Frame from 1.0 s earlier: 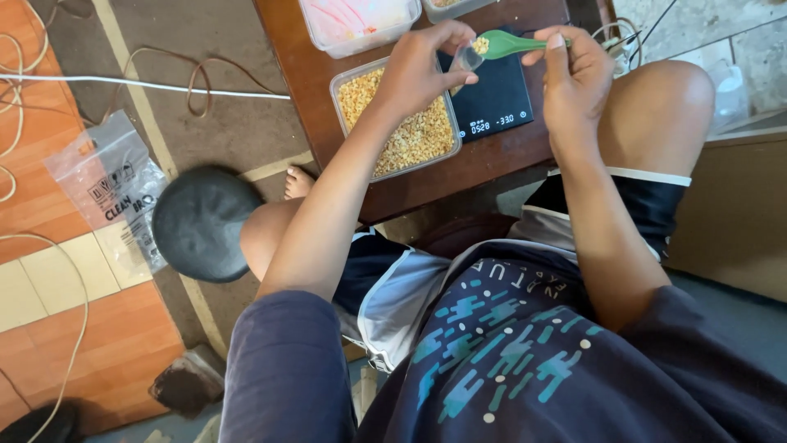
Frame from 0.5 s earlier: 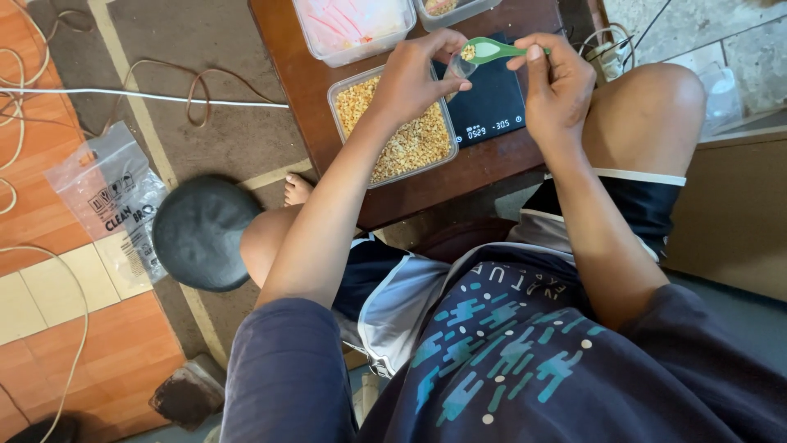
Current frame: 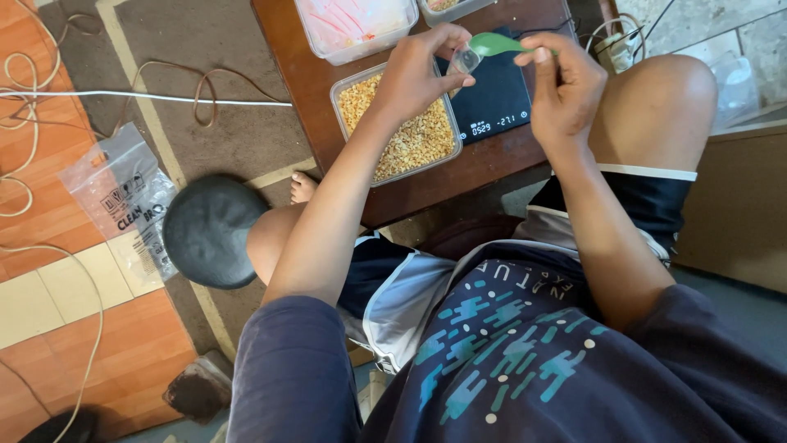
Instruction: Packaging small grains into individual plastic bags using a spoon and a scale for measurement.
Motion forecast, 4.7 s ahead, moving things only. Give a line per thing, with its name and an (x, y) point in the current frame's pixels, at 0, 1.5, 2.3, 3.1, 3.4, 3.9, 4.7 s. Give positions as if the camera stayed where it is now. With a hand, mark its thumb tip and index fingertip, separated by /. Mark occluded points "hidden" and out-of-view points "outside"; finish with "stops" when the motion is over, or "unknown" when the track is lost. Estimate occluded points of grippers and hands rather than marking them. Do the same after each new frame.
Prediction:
green plastic spoon: (504, 44) (486, 97) (502, 49) (445, 124) (447, 119) (504, 59) (504, 49)
right hand: (543, 46)/(525, 43) (523, 81)/(505, 85) (536, 59)/(520, 48) (468, 112)/(455, 113) (478, 105)/(462, 108) (547, 57)/(528, 55) (543, 64)/(526, 53)

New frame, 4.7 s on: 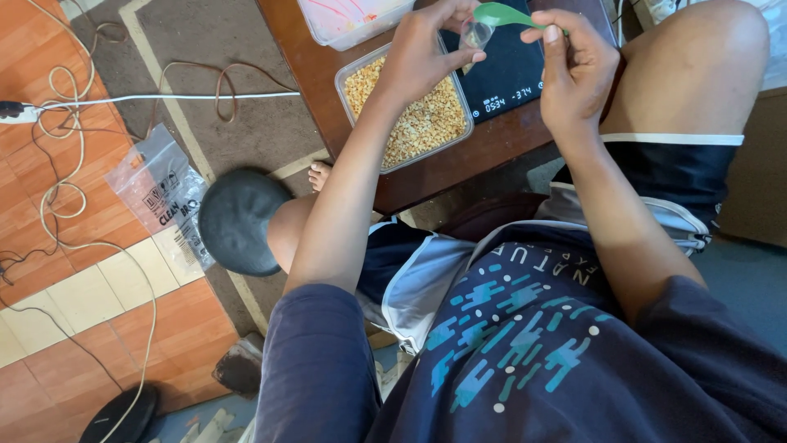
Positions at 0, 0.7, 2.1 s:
green plastic spoon: (510, 16) (452, 102) (515, 24)
right hand: (553, 28)/(536, 17) (473, 92)/(461, 94) (564, 20)/(542, 18)

